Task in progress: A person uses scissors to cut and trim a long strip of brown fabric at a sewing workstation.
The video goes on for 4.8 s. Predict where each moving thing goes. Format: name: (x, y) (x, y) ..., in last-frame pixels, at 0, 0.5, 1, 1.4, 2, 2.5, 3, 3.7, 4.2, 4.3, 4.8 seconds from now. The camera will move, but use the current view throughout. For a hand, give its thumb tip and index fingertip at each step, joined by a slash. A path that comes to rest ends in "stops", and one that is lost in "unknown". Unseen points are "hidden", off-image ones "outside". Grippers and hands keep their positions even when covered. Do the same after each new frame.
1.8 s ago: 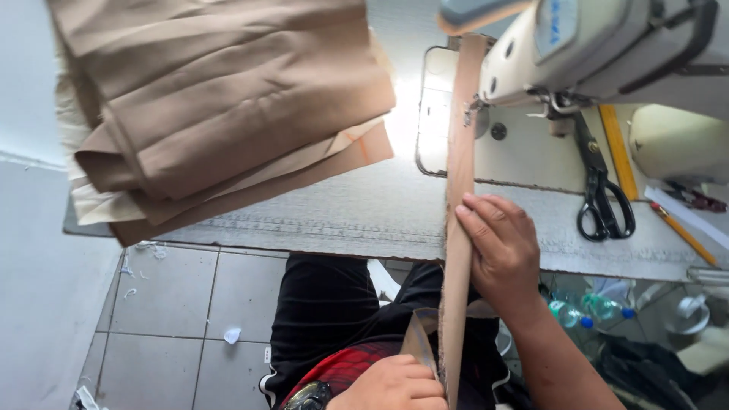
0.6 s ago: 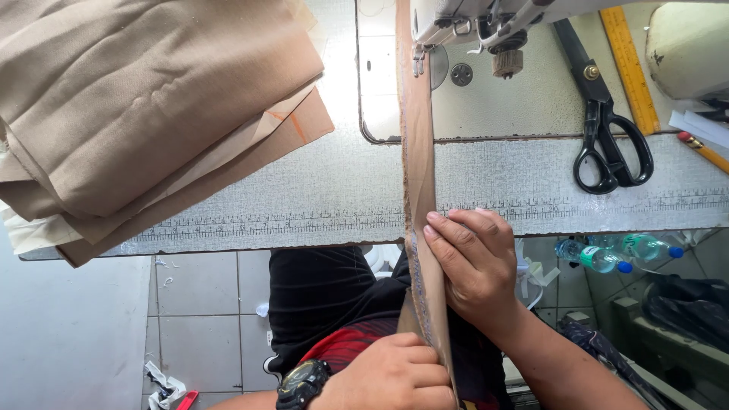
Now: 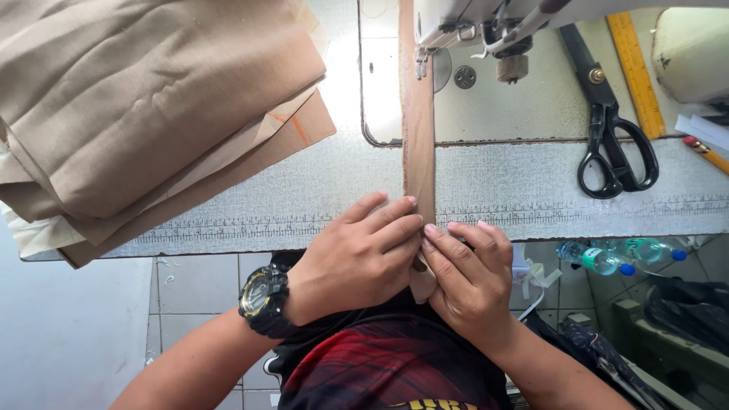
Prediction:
long brown fabric strip: (419, 159) (416, 127) (415, 142) (412, 153) (412, 181) (413, 180) (417, 144) (419, 143) (417, 122) (416, 112) (389, 128)
left hand: (417, 259)/(420, 240) (413, 203)/(413, 194) (398, 237)/(382, 231) (411, 296)/(413, 285) (474, 391)/(437, 380) (476, 387)/(438, 379) (424, 257)/(423, 228) (413, 261)/(423, 231) (409, 195)/(408, 184) (410, 176)/(404, 169) (386, 293)/(385, 288)
right hand: (431, 262)/(422, 244) (438, 207)/(420, 189) (442, 164)/(417, 149) (431, 162)/(417, 154) (427, 234)/(425, 223) (425, 235)/(426, 226) (435, 250)/(425, 233) (442, 249)/(424, 232) (439, 196)/(421, 175) (436, 182)/(420, 160) (423, 150)/(405, 138)

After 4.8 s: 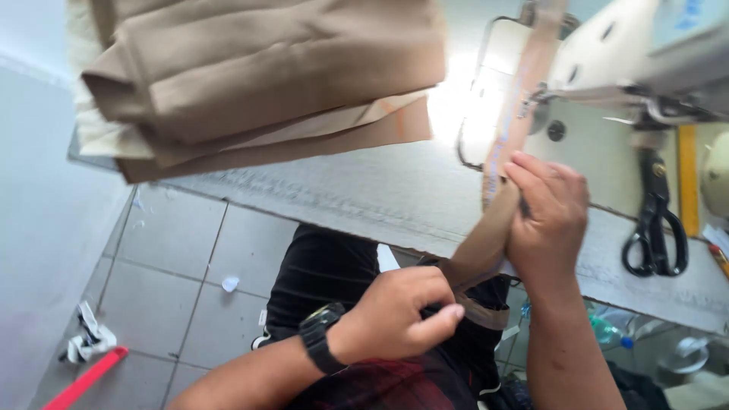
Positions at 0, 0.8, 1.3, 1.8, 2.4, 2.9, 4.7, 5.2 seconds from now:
long brown fabric strip: (505, 154) (485, 203) (496, 210) (498, 210) (521, 180) (522, 174) (549, 139) (603, 187)
left hand: (461, 304)/(454, 299) outside outside outside (481, 281)/(499, 264) (482, 261)/(504, 238) unknown
right hand: (517, 184)/(506, 167) (501, 228)/(508, 212) (494, 281)/(497, 266) (492, 279)/(489, 263) (511, 289)/(496, 268) (519, 266)/(503, 247) (528, 207)/(528, 180) (543, 323)/(530, 291)

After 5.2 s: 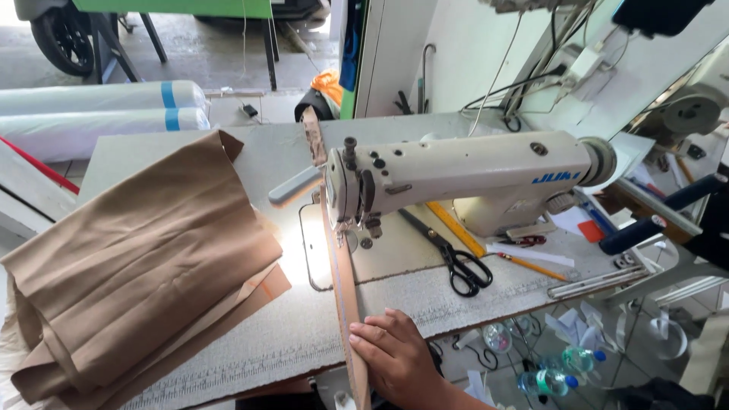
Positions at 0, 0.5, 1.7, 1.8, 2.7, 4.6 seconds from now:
long brown fabric strip: (343, 268) (338, 291) (350, 304) (353, 293) (378, 261) (368, 274)
right hand: (362, 354)/(352, 341) (358, 360)/(351, 346) (372, 359)/(359, 350) (373, 358)/(362, 348) (393, 371)/(383, 358) (397, 362)/(385, 355)

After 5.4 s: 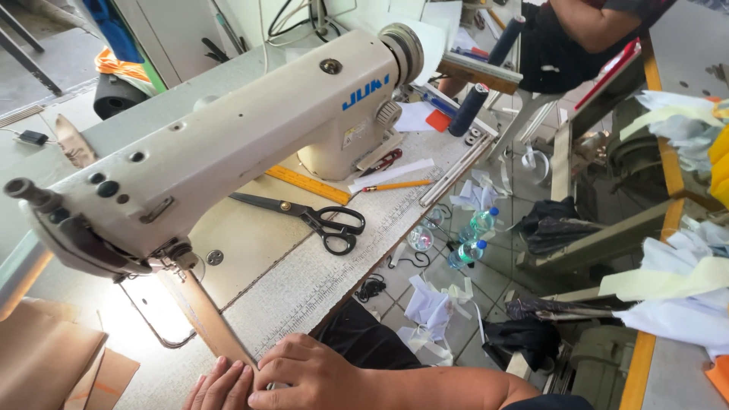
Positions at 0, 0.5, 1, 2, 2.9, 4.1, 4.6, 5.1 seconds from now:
long brown fabric strip: (196, 307) (187, 311) (181, 334) (167, 341) (173, 329) (115, 344) (171, 356) (207, 338)
left hand: (247, 385)/(251, 367) (246, 396)/(246, 373) (229, 407)/(238, 385) outside outside/(228, 379) outside outside outside
right hand: (260, 402)/(249, 398) outside (257, 403)/(242, 390) (227, 396)/(223, 391) (236, 391)/(221, 394) (192, 343)/(172, 346) (248, 384)/(244, 373) outside/(271, 392)

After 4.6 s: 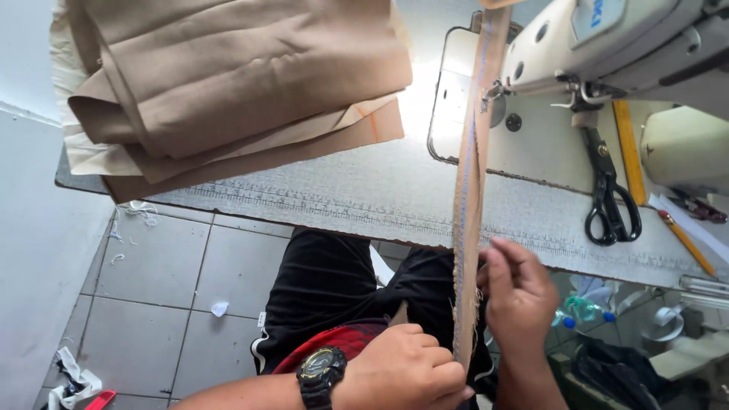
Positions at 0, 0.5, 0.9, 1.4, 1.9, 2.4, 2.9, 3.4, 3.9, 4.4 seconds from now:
long brown fabric strip: (472, 171) (469, 180) (480, 166) (491, 151) (493, 145) (494, 136) (495, 127) (495, 122) stops
left hand: (477, 388)/(437, 380) (461, 384)/(434, 377) (484, 328)/(453, 320) (475, 222)/(480, 211) (466, 215)/(481, 202) (474, 184)/(484, 174) (475, 160)/(477, 162) (478, 142)/(480, 145) (476, 153)/(488, 143) (468, 153)/(486, 142)
right hand: (492, 254)/(492, 242) (457, 280)/(470, 268) (454, 279)/(473, 251) (462, 264)/(474, 251) (470, 247)/(478, 237) (472, 215)/(479, 201) (475, 191)/(482, 175) (479, 171)/(484, 155) (475, 185)/(486, 162) (699, 219)/outside

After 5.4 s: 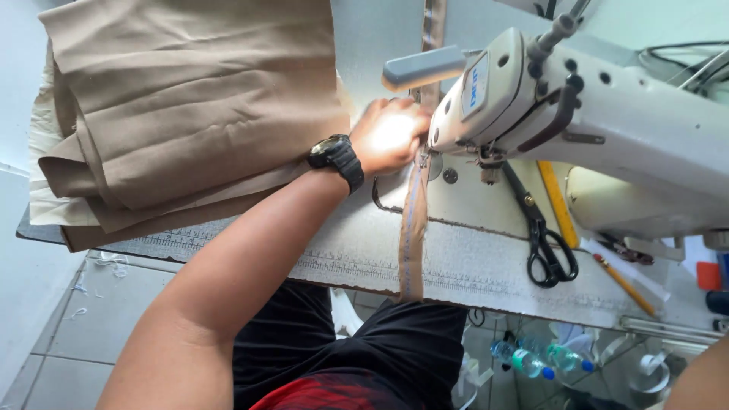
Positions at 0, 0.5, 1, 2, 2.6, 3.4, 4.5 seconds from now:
long brown fabric strip: (418, 182) (413, 150) (362, 163) (345, 182) (342, 182) (344, 179) (322, 239)
black tailor's scissors: (535, 221) (535, 221) (540, 222) (412, 364) (399, 353) (425, 348) (518, 251)
left hand: (418, 135)/(427, 126) (405, 133)/(393, 102) (381, 257)/(379, 247) (332, 293)/(350, 275) (328, 292)/(344, 278) (324, 290)/(337, 285) outside

